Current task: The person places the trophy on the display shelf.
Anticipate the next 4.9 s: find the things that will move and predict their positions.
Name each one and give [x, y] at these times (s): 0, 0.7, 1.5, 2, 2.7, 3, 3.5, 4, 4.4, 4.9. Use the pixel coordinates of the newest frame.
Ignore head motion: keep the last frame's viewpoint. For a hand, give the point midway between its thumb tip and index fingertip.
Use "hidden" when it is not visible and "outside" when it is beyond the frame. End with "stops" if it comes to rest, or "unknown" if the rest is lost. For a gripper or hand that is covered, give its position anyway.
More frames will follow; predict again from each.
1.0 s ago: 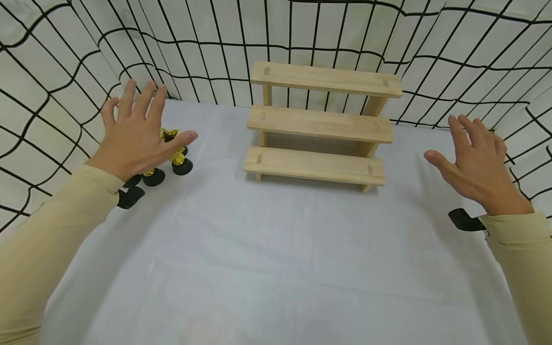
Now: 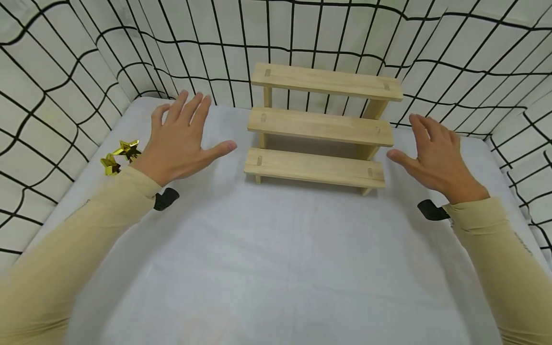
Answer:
left hand: [211, 119] [240, 118] [262, 118] [264, 125] stops
right hand: [387, 132] [370, 130] [359, 136] stops

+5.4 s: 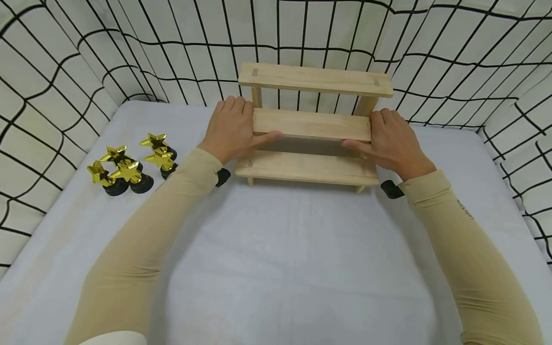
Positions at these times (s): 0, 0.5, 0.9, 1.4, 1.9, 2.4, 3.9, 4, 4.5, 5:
three-tier wooden display shelf: [310, 127] [311, 129] [311, 134] [310, 142] [309, 151] [308, 159] stops
left hand: [253, 128] [251, 132] [249, 137] [248, 146] [243, 154] [240, 164] [218, 153] [209, 152] [172, 139] [129, 126]
right hand: [349, 137] [351, 142] [350, 147] [349, 155] [354, 165] [353, 173] stops

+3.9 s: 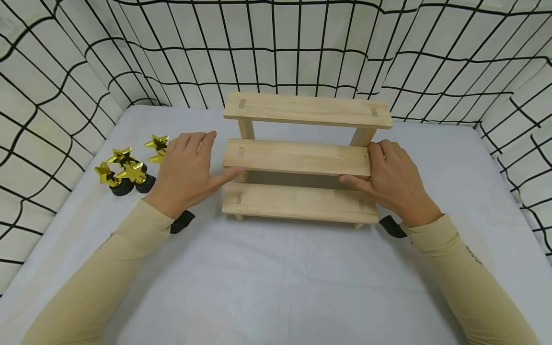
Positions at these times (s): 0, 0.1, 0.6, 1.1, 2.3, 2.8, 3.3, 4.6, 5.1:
gold star trophy with black base: [113, 179] [113, 179] [113, 179] [113, 179] [113, 179] [113, 179] [111, 177] [103, 175] [102, 174]
left hand: [218, 152] [209, 151] [173, 139] [133, 127] [99, 145] [105, 162] [112, 171] [103, 178] [104, 177]

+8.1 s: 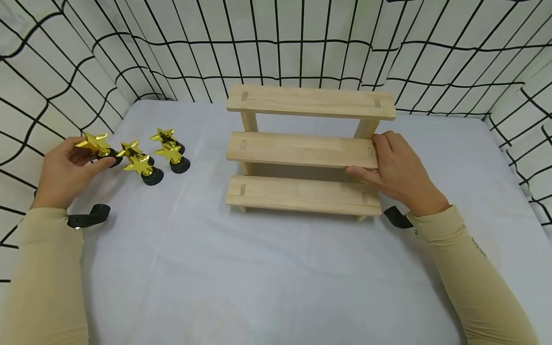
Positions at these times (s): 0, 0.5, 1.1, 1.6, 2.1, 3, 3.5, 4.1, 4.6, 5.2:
gold star trophy with black base: [101, 150] [92, 137] [117, 121] [154, 124] [190, 135] [254, 163] [280, 170] [319, 182] [336, 192] [347, 195]
left hand: [102, 152] [91, 136] [116, 128] [151, 133] [186, 141] [245, 168] [272, 176] [310, 186] [328, 193] [340, 197]

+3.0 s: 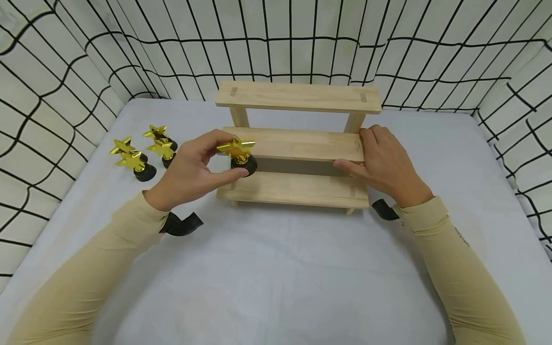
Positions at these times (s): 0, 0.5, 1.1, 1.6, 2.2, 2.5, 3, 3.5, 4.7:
gold star trophy with black base: [241, 157] [267, 164] [304, 175] [321, 184] [333, 188] [336, 188] stops
left hand: [233, 162] [259, 170] [297, 180] [314, 186] [327, 190] [328, 190] [330, 190] [333, 190] [311, 188]

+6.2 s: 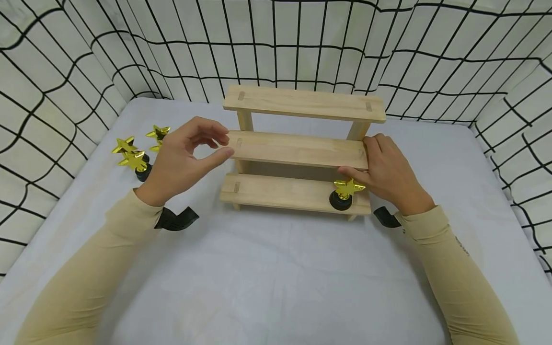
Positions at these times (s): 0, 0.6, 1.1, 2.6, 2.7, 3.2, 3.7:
left hand: [220, 144] [170, 125] [135, 108] [105, 121] [107, 123] [110, 132] [123, 138]

